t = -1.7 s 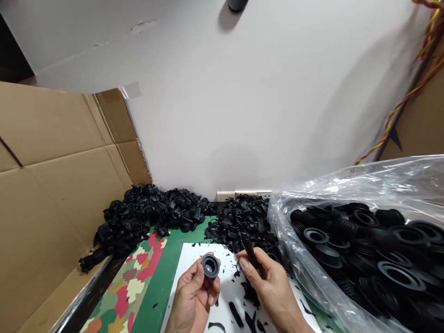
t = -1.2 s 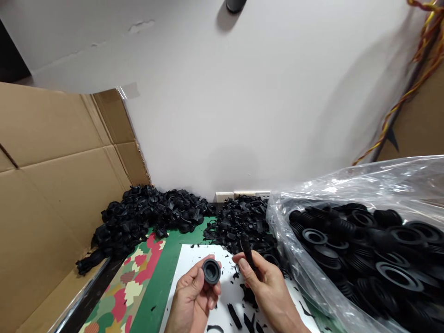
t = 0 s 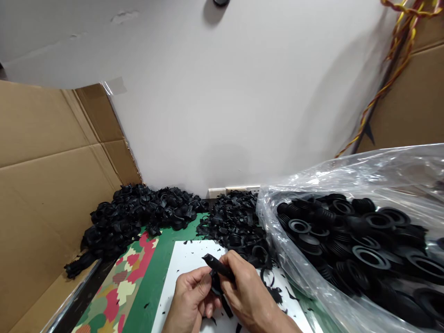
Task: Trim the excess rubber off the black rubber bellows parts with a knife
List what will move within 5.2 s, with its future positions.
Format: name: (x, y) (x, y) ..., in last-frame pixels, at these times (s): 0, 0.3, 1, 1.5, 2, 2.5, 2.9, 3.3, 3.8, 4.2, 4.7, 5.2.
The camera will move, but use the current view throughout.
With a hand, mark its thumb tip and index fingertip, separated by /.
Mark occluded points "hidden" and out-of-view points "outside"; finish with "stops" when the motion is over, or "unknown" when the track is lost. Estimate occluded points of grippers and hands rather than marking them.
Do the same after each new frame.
small black rubber bellows: (215, 280) (215, 280) (216, 281) (213, 277) (207, 274) (212, 277) (209, 279) (211, 280) stops
black-handled trimming knife: (219, 266) (230, 252) (231, 260) (240, 254) (236, 258) (232, 261) (234, 255) (250, 248) (245, 260) (260, 241) (250, 253) (245, 261)
left hand: (215, 271)/(223, 272) (213, 267)/(223, 265) (215, 269)/(221, 268) (209, 266)/(216, 263) (216, 280)/(207, 261) (218, 286)/(216, 270) (213, 277)/(212, 277) (214, 279)/(214, 281) (215, 281)/(215, 285) (217, 285)/(215, 282) (214, 281)/(214, 283) (213, 281)/(213, 287)
right hand: (226, 278)/(223, 280) (222, 266)/(216, 273) (228, 268)/(222, 272) (229, 258)/(225, 263) (225, 260)/(225, 271) (216, 272)/(224, 283) (220, 261)/(222, 269) (231, 252)/(224, 249) (221, 268)/(220, 270) (243, 237)/(244, 241) (229, 257)/(229, 260) (223, 269)/(224, 270)

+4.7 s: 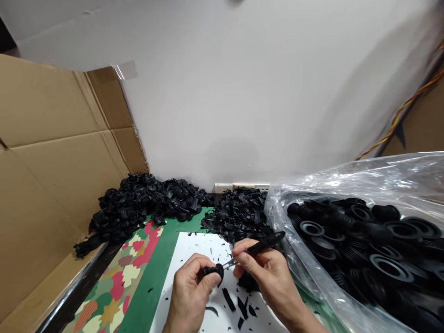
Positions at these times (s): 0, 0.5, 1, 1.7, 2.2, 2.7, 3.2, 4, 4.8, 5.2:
black-handled trimming knife: (258, 248) (253, 256) (268, 237) (254, 258) (251, 260) (264, 239) (260, 252) (249, 269) (266, 239) (254, 248)
right hand: (236, 250)/(234, 253) (230, 261)/(229, 262) (249, 234)/(248, 236) (230, 264)/(226, 262) (225, 266)/(223, 268) (249, 236)/(243, 242) (237, 255)/(232, 256) (226, 273)/(222, 273) (249, 237)/(244, 242) (238, 247)/(235, 258)

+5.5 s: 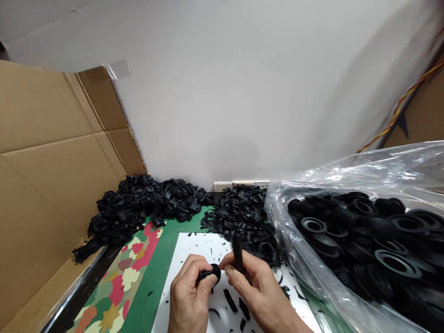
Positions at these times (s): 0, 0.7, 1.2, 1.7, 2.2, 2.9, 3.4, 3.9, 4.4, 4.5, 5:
black-handled trimming knife: (238, 255) (231, 258) (217, 271) (257, 238) (247, 257) (264, 239) (251, 257) (249, 269) (265, 243) (264, 242) (256, 257)
left hand: (211, 272)/(215, 278) (212, 273)/(217, 278) (212, 274)/(220, 281) (214, 276)/(217, 274) (215, 276)/(216, 277) (219, 278)/(219, 276) (218, 278)/(220, 279) (222, 277)/(219, 280) (218, 280)/(217, 275) (218, 279)/(216, 274) (215, 277)/(216, 278)
right hand: (227, 265)/(222, 272) (224, 270)/(225, 280) (237, 275)/(227, 274) (243, 239)/(235, 233) (229, 263)/(227, 260) (244, 237)/(242, 240) (231, 261)/(229, 262) (227, 275)/(223, 273) (245, 240)/(243, 243) (248, 242)/(243, 249) (235, 263)/(227, 256)

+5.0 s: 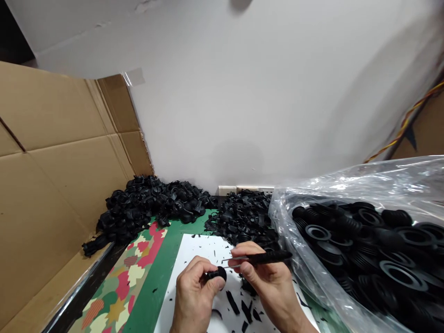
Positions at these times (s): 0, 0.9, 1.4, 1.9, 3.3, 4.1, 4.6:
small black rubber bellows: (217, 274) (215, 283) (222, 278) (212, 267) (217, 269) (219, 271) (220, 267)
black-handled trimming knife: (261, 258) (245, 290) (265, 247) (245, 259) (238, 260) (242, 257) (241, 252)
left hand: (219, 276)/(220, 277) (231, 281)/(228, 293) (225, 282)/(224, 283) (210, 251)/(211, 266) (220, 278)/(219, 258) stops
right hand: (240, 263)/(232, 256) (231, 272)/(223, 279) (252, 247)/(243, 251) (236, 260)/(230, 267) (222, 264)/(227, 276) (227, 261)/(232, 274) (224, 258)/(233, 269)

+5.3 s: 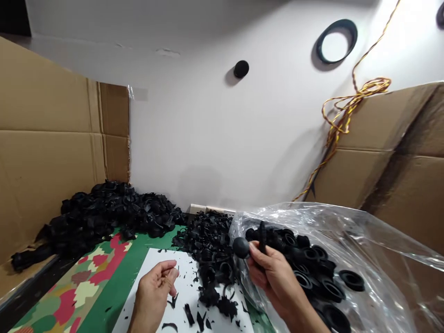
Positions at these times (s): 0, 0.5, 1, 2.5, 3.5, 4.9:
black-handled trimming knife: (262, 240) (287, 250) (302, 250) (209, 233) (237, 249) (232, 258)
black rubber bellows with ragged flash: (225, 272) (225, 272) (225, 272) (182, 295) (190, 283) (184, 275)
left hand: (180, 265)/(177, 264) (199, 278)/(206, 277) (191, 263)/(197, 263) (176, 280)/(174, 264) (188, 263)/(177, 268) (186, 271)/(182, 288)
right hand: (251, 238)/(254, 250) (285, 250)/(286, 256) (288, 246)/(294, 249) (206, 240)/(208, 235) (222, 247)/(215, 251) (221, 254)/(219, 261)

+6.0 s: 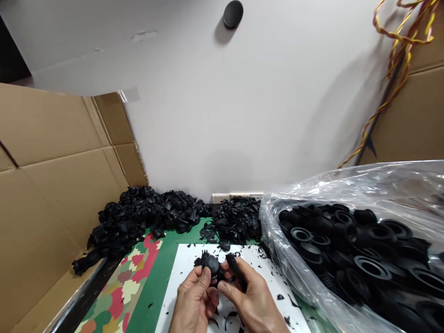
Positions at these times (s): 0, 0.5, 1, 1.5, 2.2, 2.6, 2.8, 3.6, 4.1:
black-handled trimming knife: (236, 273) (248, 259) (237, 261) (248, 248) (244, 272) (245, 268) (243, 269) (229, 266) (224, 259)
black rubber bellows with ragged flash: (214, 269) (229, 275) (226, 289) (221, 286) (222, 288) (225, 288) (224, 294) (227, 295) (222, 294)
left hand: (215, 267)/(211, 273) (233, 290)/(229, 295) (227, 290)/(231, 291) (218, 300)/(213, 275) (206, 254)/(210, 280) (223, 274)/(214, 273) (225, 296)/(224, 268) (219, 281)/(227, 285) (216, 282)/(212, 299)
right hand: (221, 279)/(222, 273) (237, 258)/(239, 272) (232, 270)/(232, 279) (243, 249)/(242, 258) (232, 272)/(223, 269) (227, 275)/(221, 268) (228, 278)/(222, 274) (228, 274)/(234, 284) (220, 269)/(224, 274)

